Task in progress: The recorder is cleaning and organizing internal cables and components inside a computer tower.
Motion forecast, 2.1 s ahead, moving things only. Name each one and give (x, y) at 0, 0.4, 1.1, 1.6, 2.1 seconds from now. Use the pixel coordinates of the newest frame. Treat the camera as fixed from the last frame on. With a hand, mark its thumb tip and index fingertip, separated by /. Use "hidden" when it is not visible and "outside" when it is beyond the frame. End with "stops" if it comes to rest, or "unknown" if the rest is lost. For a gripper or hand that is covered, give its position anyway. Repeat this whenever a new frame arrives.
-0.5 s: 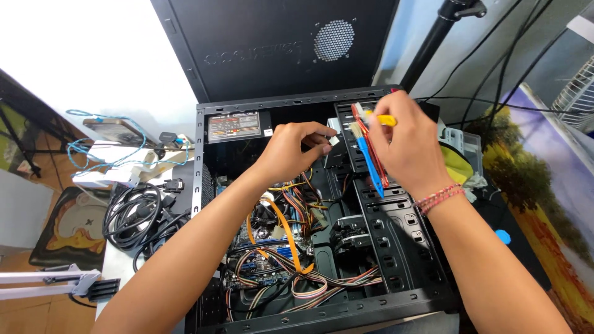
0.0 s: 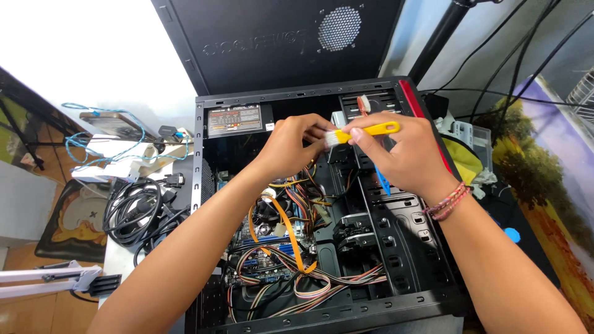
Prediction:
left hand: (327, 146)/(332, 132) (326, 143)/(332, 130) (325, 144)/(331, 120) (325, 144)/(336, 121) (325, 140)/(332, 116)

